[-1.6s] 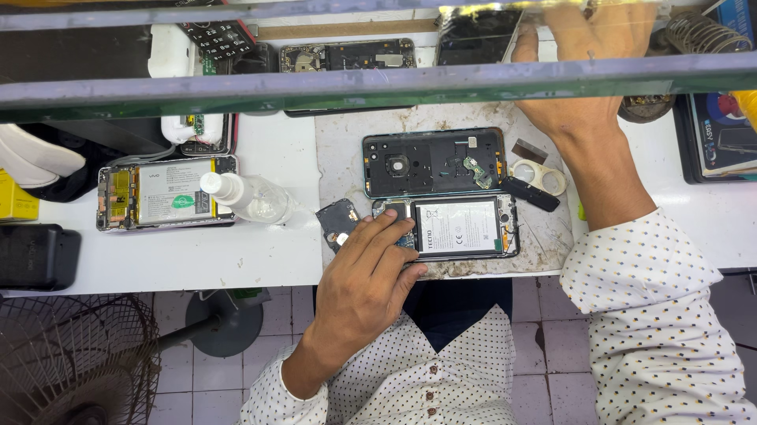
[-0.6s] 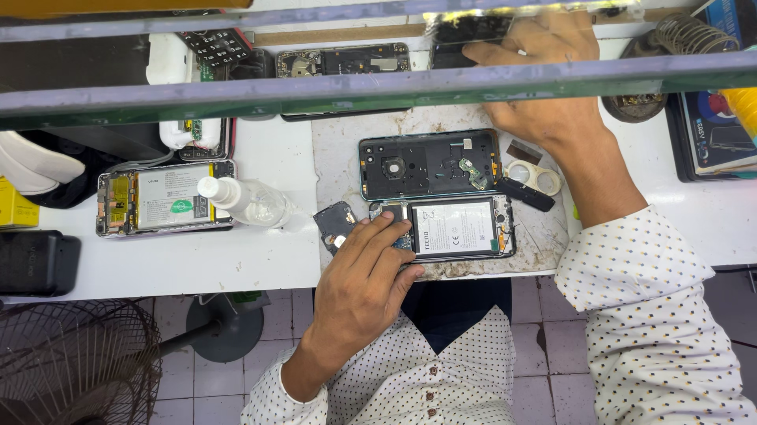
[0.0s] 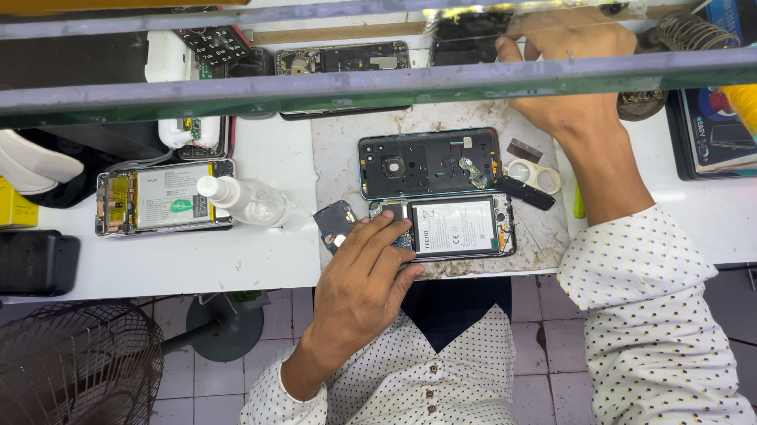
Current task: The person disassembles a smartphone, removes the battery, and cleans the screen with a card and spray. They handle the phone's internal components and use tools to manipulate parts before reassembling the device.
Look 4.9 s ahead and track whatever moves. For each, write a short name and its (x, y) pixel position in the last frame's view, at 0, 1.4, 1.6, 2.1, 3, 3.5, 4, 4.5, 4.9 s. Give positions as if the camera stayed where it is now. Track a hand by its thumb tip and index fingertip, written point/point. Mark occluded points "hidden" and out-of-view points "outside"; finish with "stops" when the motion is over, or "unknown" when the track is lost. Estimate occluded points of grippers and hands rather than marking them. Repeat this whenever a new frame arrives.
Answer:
white-labelled Tecno battery: (453, 228) (453, 228) (453, 228) (453, 228) (453, 228) (453, 228) (453, 228) (453, 228) (460, 242)
teal-edged phone back cover: (429, 163) (429, 163) (429, 163) (429, 163) (429, 163) (429, 163) (429, 163) (429, 163) (446, 172)
left hand: (423, 269)/(408, 257) (436, 263)/(428, 248) (515, 256)/(515, 237) (596, 333)/(615, 334) (447, 256)/(438, 242) (401, 256)/(393, 250) (406, 259)/(396, 252) (411, 262)/(401, 234) (406, 271)/(400, 222)
right hand: (514, 52)/(519, 44) (529, 159)/(541, 140) (517, 148)/(515, 133) (493, 146)/(496, 141) (512, 200)/(508, 188) (450, 196)/(445, 188) (454, 195)/(452, 179) (452, 201)/(449, 192) (461, 216)/(459, 205)

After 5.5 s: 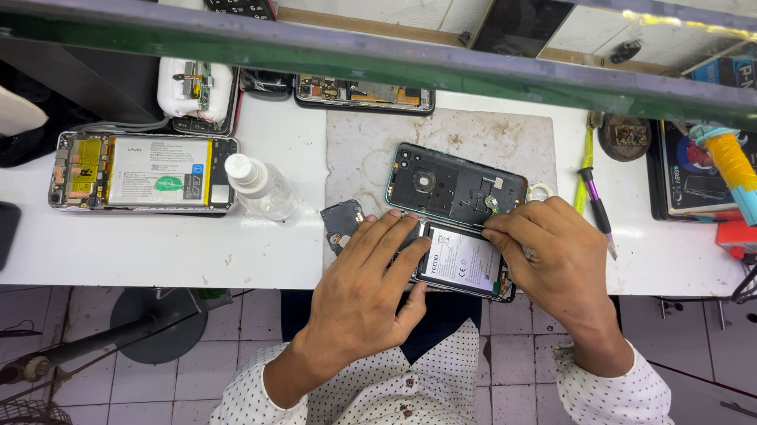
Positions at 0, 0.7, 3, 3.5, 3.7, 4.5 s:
opened smartphone body with screen: (450, 257) (449, 260) (400, 244) (443, 266) (447, 268) (459, 269)
white-labelled Tecno battery: (461, 260) (466, 262) (463, 266) (482, 278) stops
teal-edged phone back cover: (457, 187) (474, 183) stops
narrow black speaker module: (528, 230) (528, 230) (545, 126) (598, 179) (573, 189) (493, 187)
left hand: (420, 289)/(420, 242) (427, 286)/(428, 240) (459, 285)/(464, 245) (443, 304)/(447, 256) (444, 307)/(447, 259) (441, 309)/(442, 263)
right hand: (491, 232)/(493, 225) (547, 215)/(545, 199) (581, 163)/(608, 125) (602, 187)/(627, 199) (583, 194)/(603, 218) (518, 207)/(530, 208)

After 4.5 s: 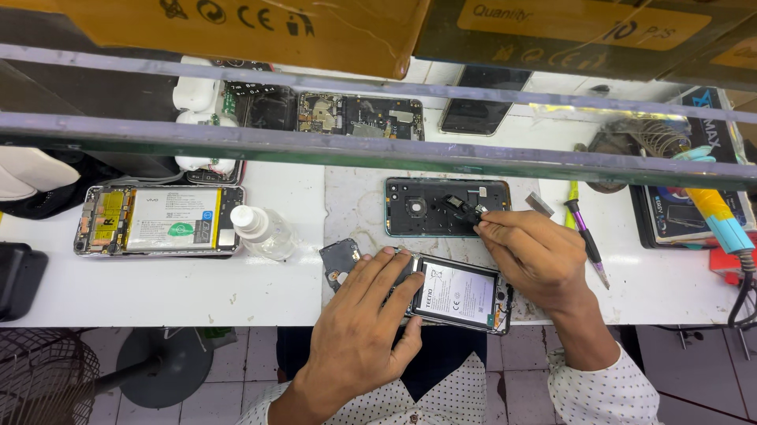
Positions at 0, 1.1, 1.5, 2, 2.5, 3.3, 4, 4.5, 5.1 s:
opened smartphone body with screen: (445, 290) (449, 288) (442, 289) (437, 290) (438, 293) (446, 295) (445, 296) (457, 300) (461, 302)
narrow black speaker module: (464, 210) (495, 190) (504, 184) stops
small metal razor blade: (539, 204) (539, 203) (528, 202) hidden hidden hidden hidden hidden (496, 257)
left hand: (416, 320)/(415, 277) (422, 316)/(421, 273) (417, 316)/(417, 270) (415, 322)/(414, 274) (416, 322)/(415, 277) (443, 332)/(422, 250) (439, 328)/(434, 263) (426, 325)/(457, 267) (429, 327)/(455, 284)
right hand: (481, 225)/(490, 225) (550, 210)/(556, 198) (528, 214)/(538, 207) (467, 267)/(469, 261) (467, 271)/(469, 261) (463, 259)/(467, 254) (471, 268)/(473, 265) (471, 267)/(478, 256) (505, 255)/(505, 249)

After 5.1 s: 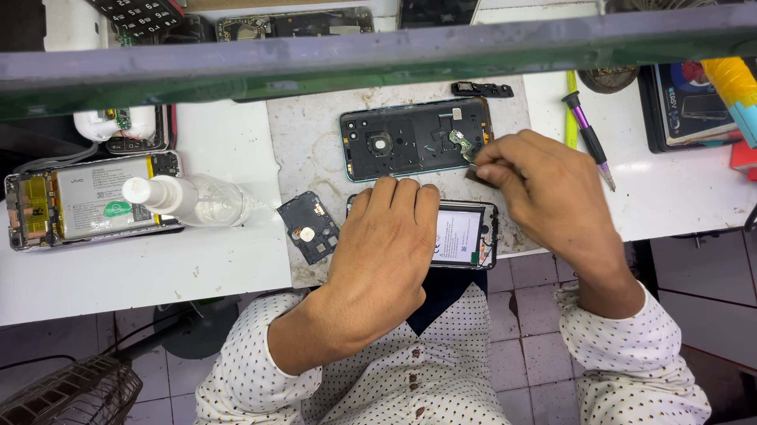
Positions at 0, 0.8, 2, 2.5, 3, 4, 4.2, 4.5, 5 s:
opened smartphone body with screen: (433, 233) (429, 230) (432, 212) (435, 191) (435, 197) (426, 245) (421, 245) (430, 239) (430, 236)
white-labelled Tecno battery: (452, 235) (438, 282) hidden hidden hidden (660, 174) (653, 190) (677, 210) (740, 239)
small metal razor blade: (475, 176) (501, 182) stops
left hand: (400, 263)/(424, 213) (392, 289)/(440, 194) outside outside (574, 424)/(597, 423) (370, 276)/(364, 255) (382, 269)/(378, 246) (388, 263)/(385, 244) (393, 259)/(389, 241)
right hand: (482, 172)/(482, 164) (463, 283)/(473, 274) unknown

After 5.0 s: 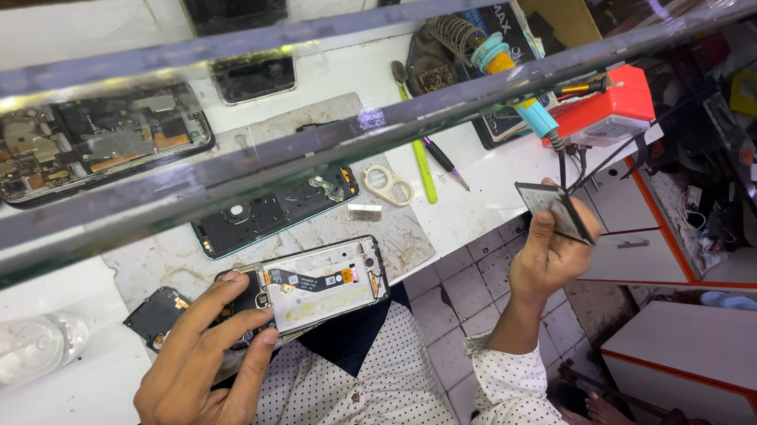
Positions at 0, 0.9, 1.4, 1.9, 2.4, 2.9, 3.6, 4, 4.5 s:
opened smartphone body with screen: (305, 290) (299, 297) (282, 323) (287, 309) (312, 301) (387, 240) (246, 332) (242, 308) (279, 326)
white-labelled Tecno battery: (555, 213) (509, 186) stops
left hand: (272, 327)/(260, 311) (267, 329)/(258, 311) (214, 341)/(216, 299) (227, 334)/(231, 298) (209, 337)/(205, 302) (200, 371)/(161, 339) (203, 378)/(120, 350) (268, 306)/(213, 282) (313, 266)/(283, 283)
right hand: (542, 211)/(557, 200) (489, 218)/(504, 179) (296, 290)/(283, 280) (375, 329)/(365, 251) (371, 317)/(425, 273) (434, 288)/(477, 241) (352, 280)/(352, 277) (303, 309)/(315, 289) (488, 238)/(491, 233)

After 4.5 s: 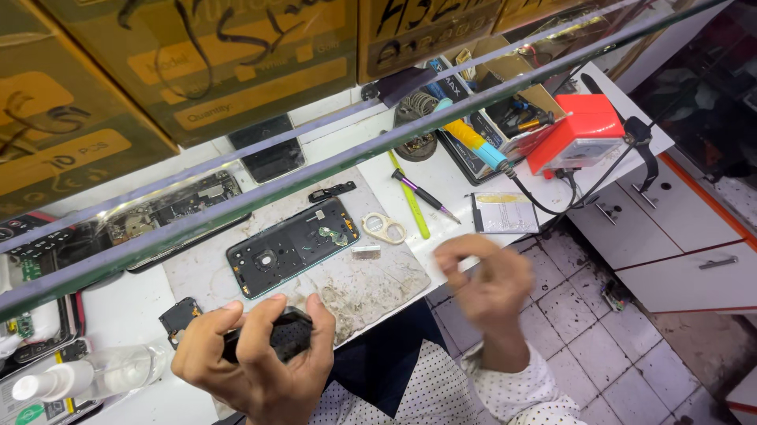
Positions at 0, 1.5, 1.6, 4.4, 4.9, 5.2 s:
opened smartphone body with screen: (278, 336) (297, 342) (295, 341) hidden (283, 350) (273, 335)
green plastic card: hidden hidden hidden (481, 180) (618, 177) (547, 192)
left hand: (305, 296)/(274, 301) (325, 303)/(302, 314) (325, 306)/(301, 312) unknown
right hand: (445, 260)/(449, 257) (517, 186)/(516, 177) (512, 188)/(518, 179) (498, 188)/(506, 184) (658, 169)/(673, 173) unknown

